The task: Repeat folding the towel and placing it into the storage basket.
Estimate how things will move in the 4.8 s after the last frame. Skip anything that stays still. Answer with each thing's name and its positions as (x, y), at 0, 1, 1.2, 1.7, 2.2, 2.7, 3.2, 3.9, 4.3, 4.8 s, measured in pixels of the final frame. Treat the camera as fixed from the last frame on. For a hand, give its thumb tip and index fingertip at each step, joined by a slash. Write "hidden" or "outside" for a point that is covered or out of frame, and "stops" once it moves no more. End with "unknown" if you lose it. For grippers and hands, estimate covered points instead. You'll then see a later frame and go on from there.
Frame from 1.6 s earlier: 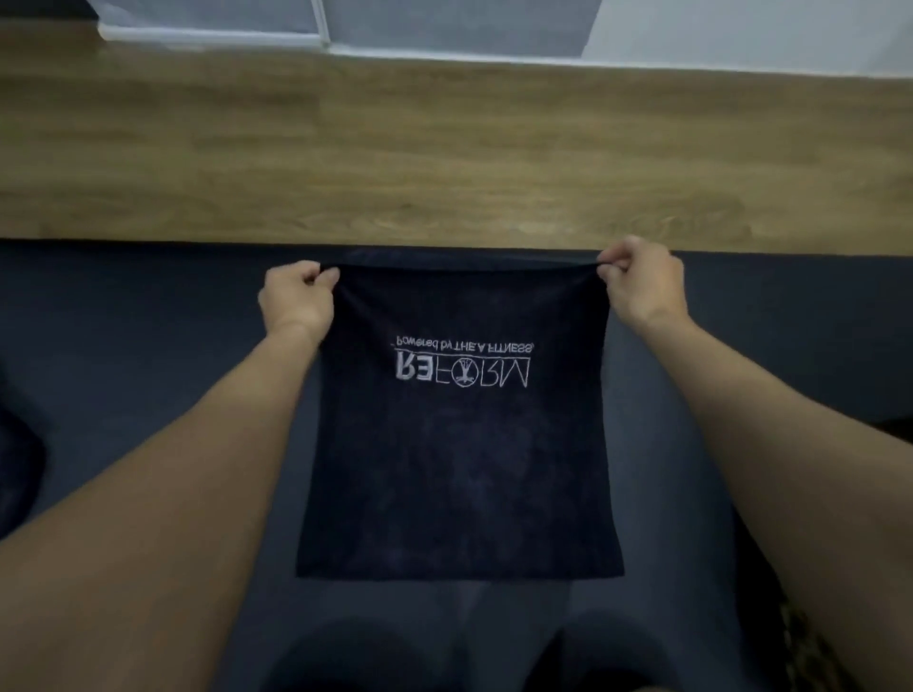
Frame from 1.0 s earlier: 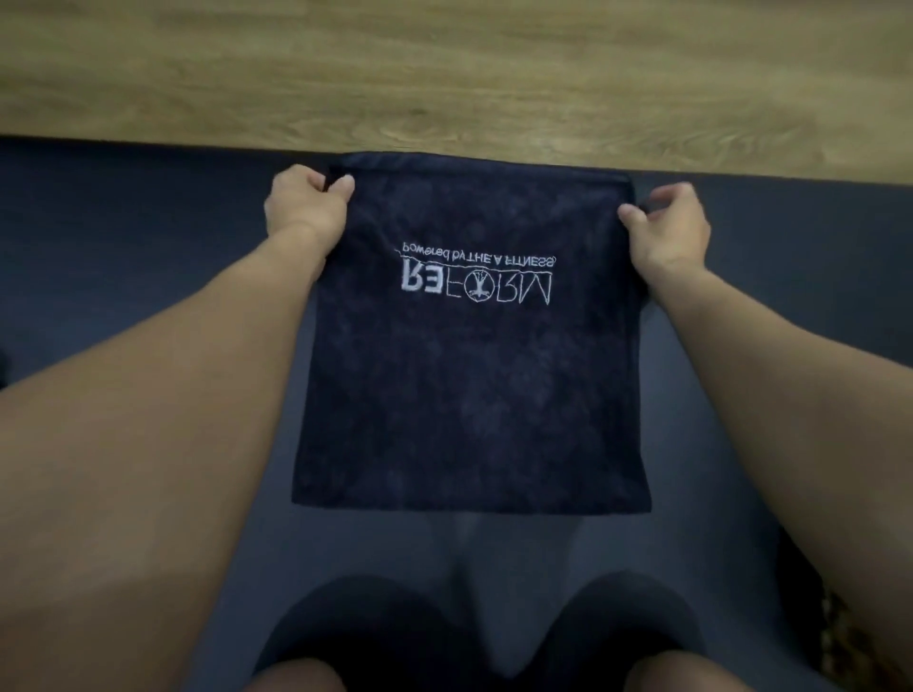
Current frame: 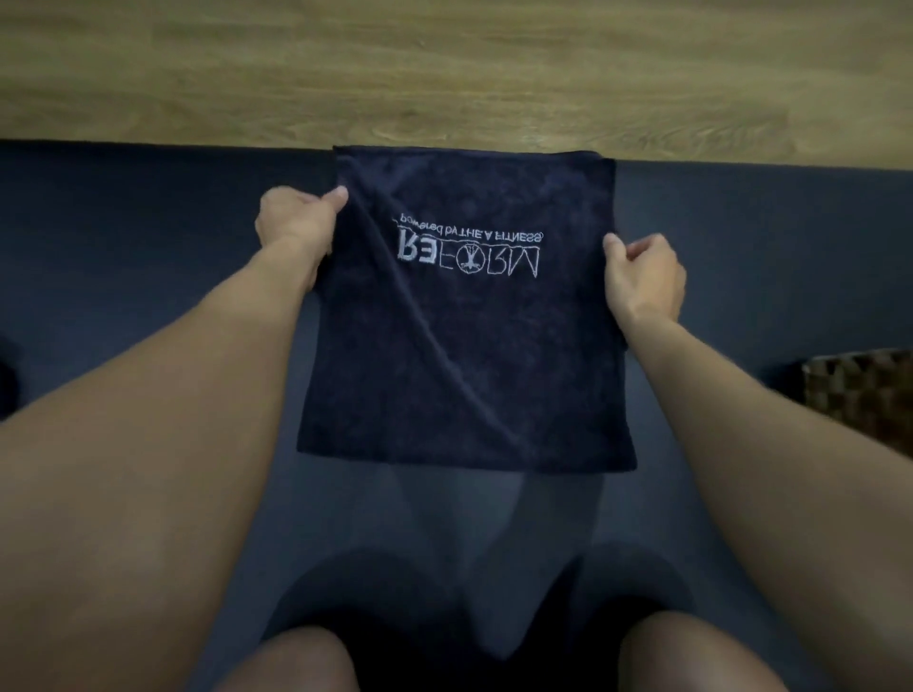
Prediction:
navy towel with white logo: (468, 311) (484, 355) (489, 313) (478, 271) (481, 268) (477, 378) (497, 407) (489, 386) (487, 387) (486, 376)
left hand: (345, 183)/(329, 205) (310, 305)/(309, 292) (330, 275)/(329, 249) (363, 185)/(350, 178) (389, 201)/(353, 202) (421, 449)/(389, 441) (419, 536)/(449, 521) (425, 482)/(427, 479) (411, 467)/(407, 465) (393, 498)/(420, 458)
right hand: (618, 232)/(626, 252) (667, 346)/(666, 353) (656, 282)/(678, 281) (611, 205)/(629, 228) (599, 256)/(610, 244) (509, 499)/(518, 478) (588, 510)/(562, 488) (554, 467)/(568, 500) (561, 473)/(556, 467) (548, 505)/(540, 459)

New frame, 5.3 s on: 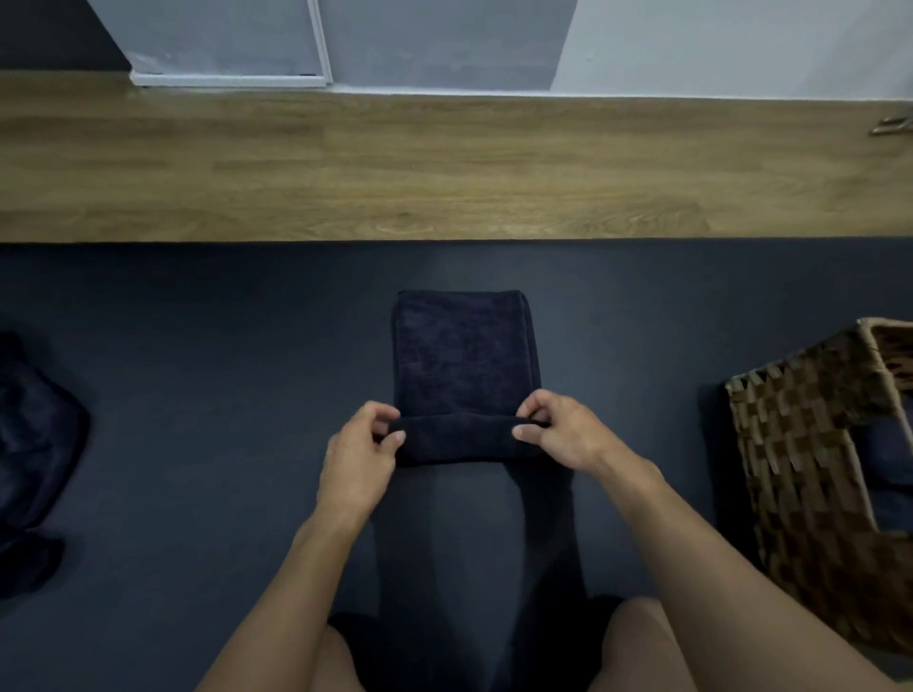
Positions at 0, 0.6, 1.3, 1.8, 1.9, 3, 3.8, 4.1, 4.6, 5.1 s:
navy towel with white logo: (465, 380) (465, 373) (468, 384) (467, 374) (465, 374) (455, 371) (484, 393) (712, 373) outside outside
left hand: (395, 430)/(400, 415) (419, 427)/(429, 402) (419, 440)/(431, 417) (415, 409)/(421, 395) (422, 435)/(418, 398) (440, 405)/(419, 358) (443, 359)/(437, 376) (611, 312)/(593, 320) outside outside/(898, 369)
right hand: (512, 429)/(518, 422) (514, 446)/(513, 404) (519, 461)/(517, 418) (519, 386)/(535, 383) (520, 391)/(523, 387) (495, 397)/(486, 361) (509, 352)/(519, 371) (724, 316)/(720, 333) outside outside

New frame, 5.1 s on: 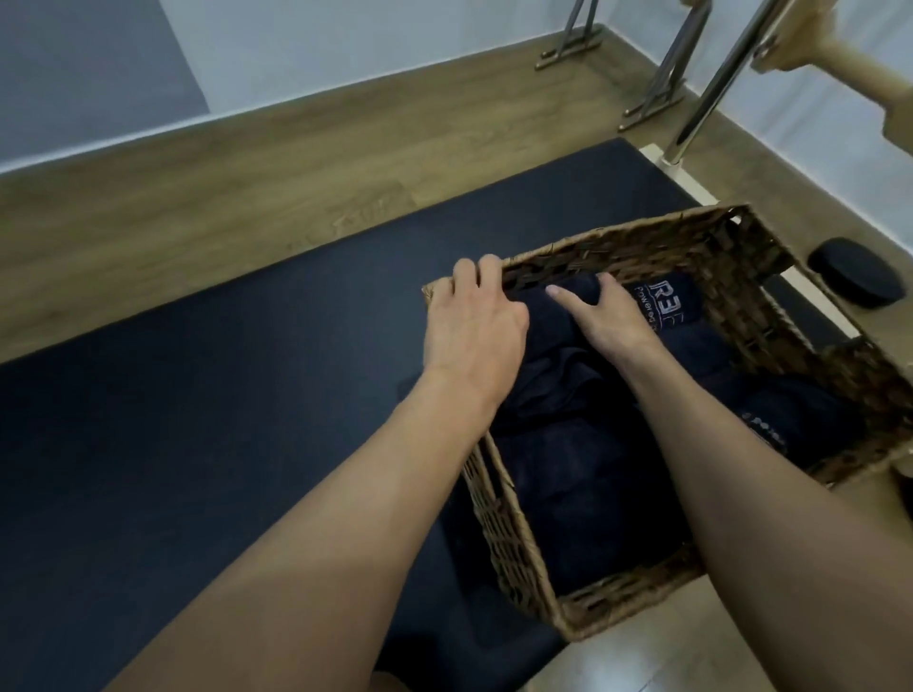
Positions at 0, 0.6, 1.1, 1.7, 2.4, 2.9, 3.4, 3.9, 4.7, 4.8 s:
left hand: (506, 318)/(494, 315) (363, 367)/(373, 306) outside outside unknown
right hand: (549, 285)/(586, 276) (382, 346)/(387, 322) outside outside unknown

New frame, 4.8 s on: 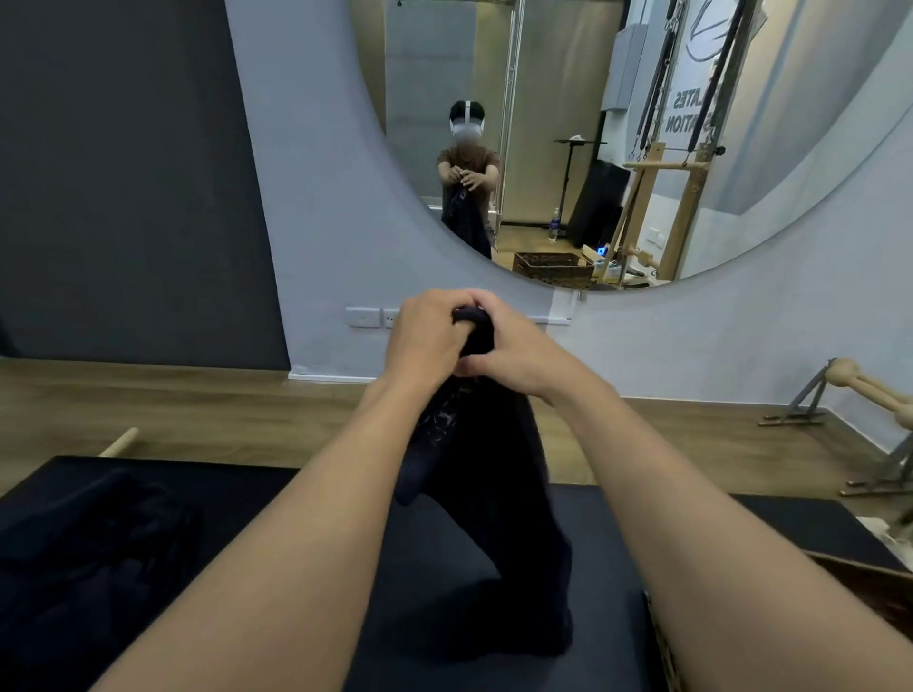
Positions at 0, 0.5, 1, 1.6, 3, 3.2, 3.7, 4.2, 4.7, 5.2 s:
navy towel with white logo: (492, 471) (410, 474) (465, 442) (462, 424) (493, 591) (481, 575) (463, 547) (462, 561) (464, 572) (461, 524)
left hand: (458, 324)/(484, 314) (437, 286)/(443, 285) (391, 360)/(392, 370) (356, 296)/(384, 288) (375, 509)/(378, 509) (378, 524)/(381, 527) (390, 492)/(390, 492) (391, 510)/(377, 515) (397, 651)/(370, 657) (383, 529)/(384, 520)
right hand: (458, 369)/(454, 311) (429, 319)/(439, 308) (548, 232)/(538, 254) (580, 281)/(572, 287) (598, 500)/(602, 523) (568, 510)/(565, 526) (523, 483)/(522, 491) (525, 508)/(535, 513) (554, 649)/(569, 668) (530, 514)/(529, 519)

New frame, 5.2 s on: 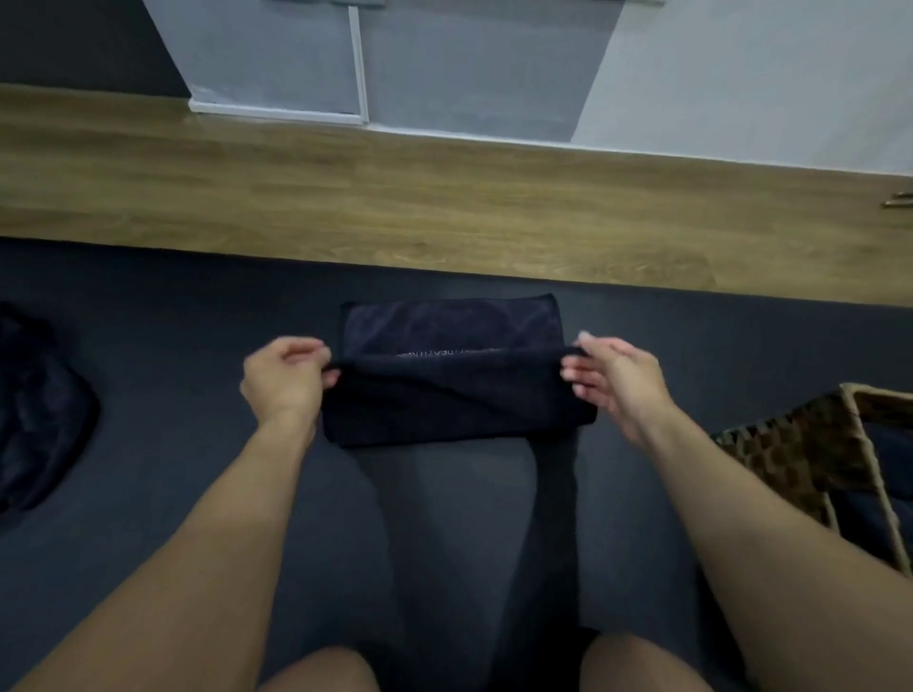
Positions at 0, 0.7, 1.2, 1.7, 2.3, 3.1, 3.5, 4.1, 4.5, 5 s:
navy towel with white logo: (456, 378) (451, 355) (453, 346) (459, 350) (455, 392) (455, 385) (454, 387) (453, 389) (453, 381) (453, 370)
left hand: (327, 357)/(325, 346) (368, 328)/(353, 307) (350, 299)/(346, 297) (373, 363)/(346, 362) (425, 433)/(402, 435) (402, 468)/(408, 451) (409, 451)/(397, 446) (381, 507)/(393, 484) (411, 463)/(410, 439) (404, 426)/(411, 416)
right hand: (576, 342)/(573, 348) (537, 287)/(542, 300) (552, 283)/(551, 300) (538, 302)/(550, 308) (501, 475)/(506, 456) (508, 470)/(510, 481) (510, 456)/(513, 441) (509, 495)/(497, 462) (498, 441)/(487, 427) (501, 434)/(494, 430)

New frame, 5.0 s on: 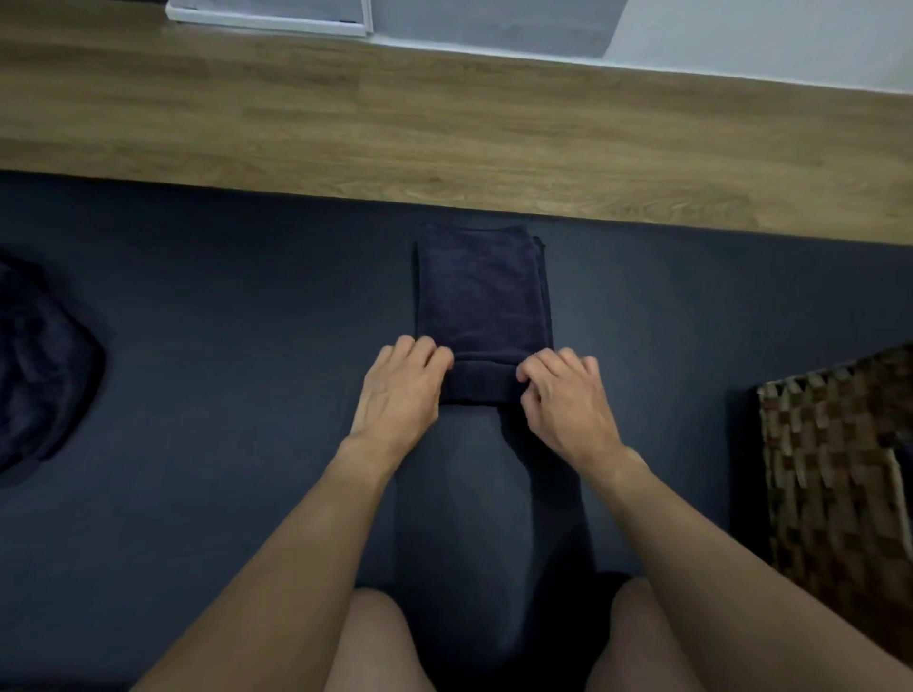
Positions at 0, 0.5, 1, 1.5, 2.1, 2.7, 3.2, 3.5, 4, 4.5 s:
navy towel with white logo: (482, 317) (481, 307) (479, 334) (475, 329) (478, 335) (478, 341) (472, 311) (486, 357) (762, 391) outside
left hand: (429, 377)/(437, 366) (437, 360)/(436, 338) (422, 365)/(429, 357) (436, 385)/(427, 343) (436, 375)/(443, 329) (442, 375)/(433, 328) (436, 285)/(418, 279) (448, 313)/(433, 331) (689, 331)/(689, 348) outside
right hand: (534, 386)/(526, 381) (519, 349)/(519, 343) (511, 379)/(515, 366) (538, 378)/(517, 352) (522, 356)/(519, 337) (511, 383)/(514, 348) (513, 277)/(539, 274) (519, 310)/(533, 339) (867, 351)/(854, 343) outside

